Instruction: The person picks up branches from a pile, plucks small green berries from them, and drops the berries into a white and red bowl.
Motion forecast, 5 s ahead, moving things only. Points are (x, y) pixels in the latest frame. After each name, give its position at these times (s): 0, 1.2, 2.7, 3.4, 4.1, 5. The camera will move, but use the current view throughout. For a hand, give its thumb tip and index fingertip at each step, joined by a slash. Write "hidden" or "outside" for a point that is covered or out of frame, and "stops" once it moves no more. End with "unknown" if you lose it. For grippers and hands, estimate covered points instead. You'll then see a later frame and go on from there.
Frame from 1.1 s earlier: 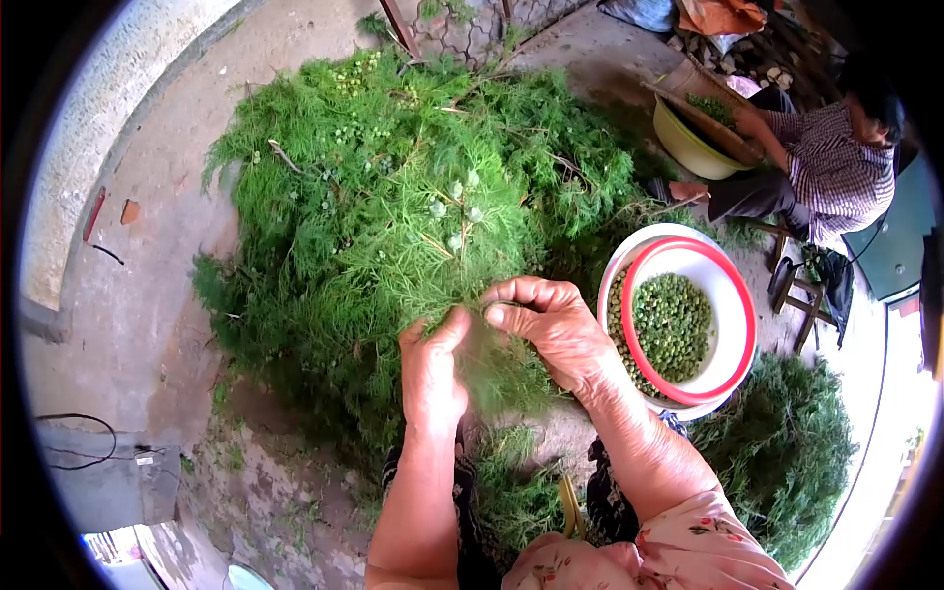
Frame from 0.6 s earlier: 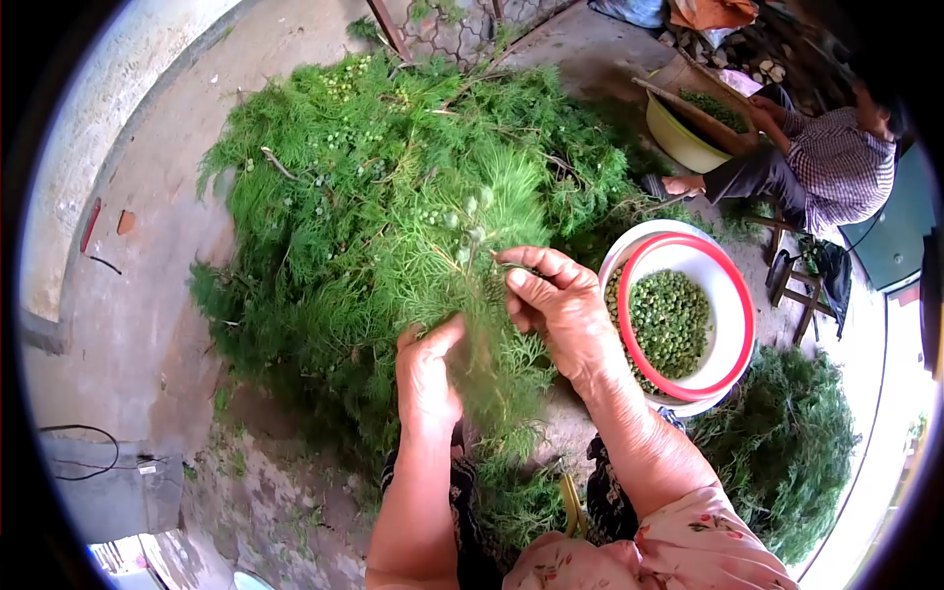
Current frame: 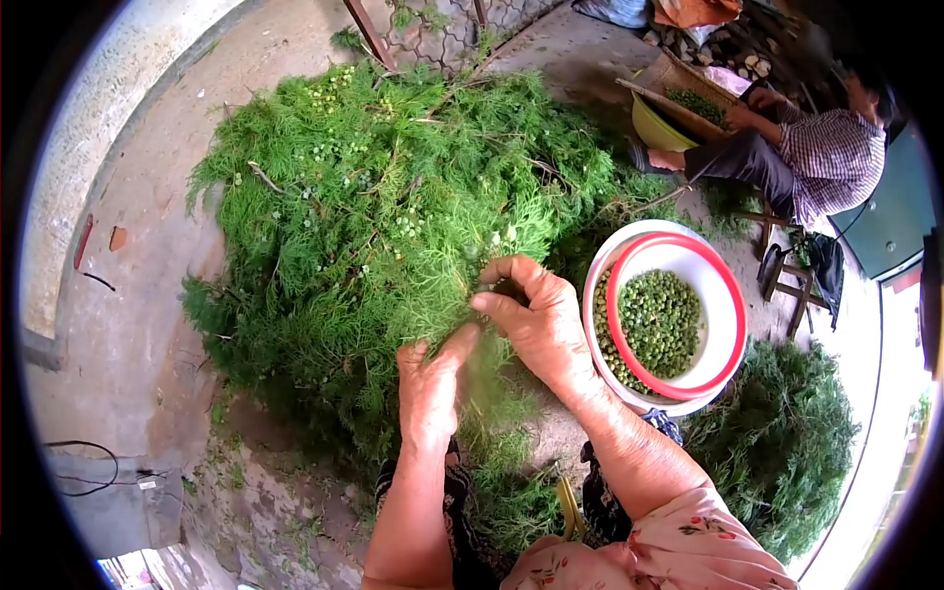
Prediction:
green conifer branch with berries: (460, 288) (465, 297) (474, 309) (476, 312) (448, 291) (440, 306)
left hand: (469, 330)/(460, 323) (468, 347)/(486, 354) (482, 349)/(472, 348) (474, 347)/(455, 348) (443, 333)/(428, 331) (422, 316)/(445, 301)
right hand: (480, 298)/(486, 279) (535, 239)/(537, 236) (510, 295)/(507, 251) (604, 219)/(591, 244) (619, 227)/(609, 236) (500, 375)/(485, 324)

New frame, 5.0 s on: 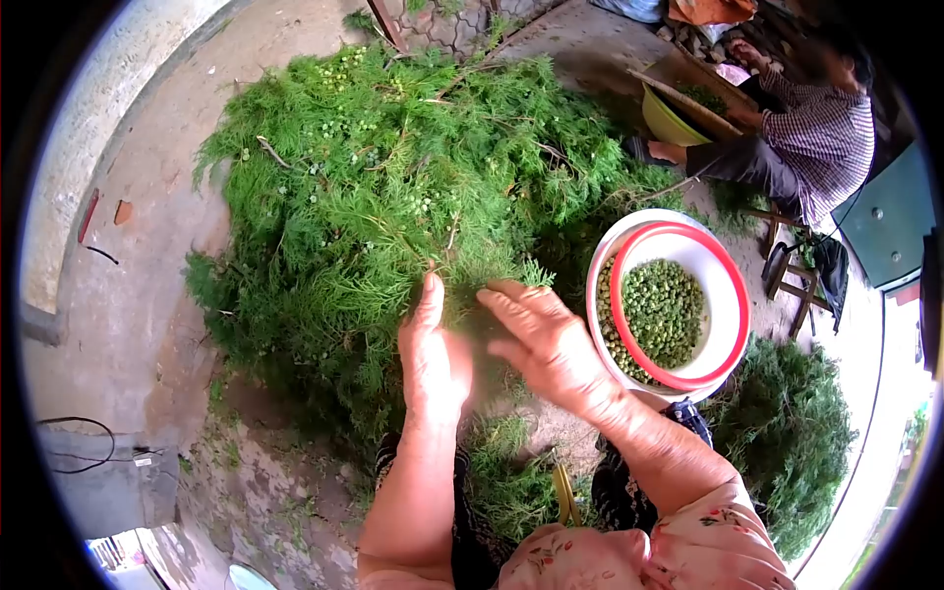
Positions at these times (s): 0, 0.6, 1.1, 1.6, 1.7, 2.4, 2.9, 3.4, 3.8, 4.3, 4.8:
green conifer branch with berries: (443, 273) (462, 256) (505, 261) (811, 308) hidden hidden hidden hidden hidden hidden hidden
feathery green conifer branch: hidden hidden hidden hidden hidden (326, 321) (326, 321) (331, 324) (288, 335) (355, 394) (520, 447)
left hand: (423, 279)/(448, 271) (403, 277)/(427, 272) (364, 288)/(383, 285) (366, 316)/(382, 316) (388, 318)/(405, 319) (404, 359)/(411, 357) (358, 366)/(361, 356) (347, 350)/(346, 340) (273, 323)/(271, 324) (320, 409)/(320, 406) (451, 569)/(435, 539)
right hand: (500, 344)/(487, 290) (530, 307)/(529, 283) (574, 285)/(567, 264) (790, 363)/(802, 354) (803, 380)/(815, 372) (629, 422)/(625, 410) (632, 410)/(626, 400) (625, 412)/(618, 399) (622, 426)/(618, 415) (498, 495)/(500, 455) (581, 467)/(580, 463)

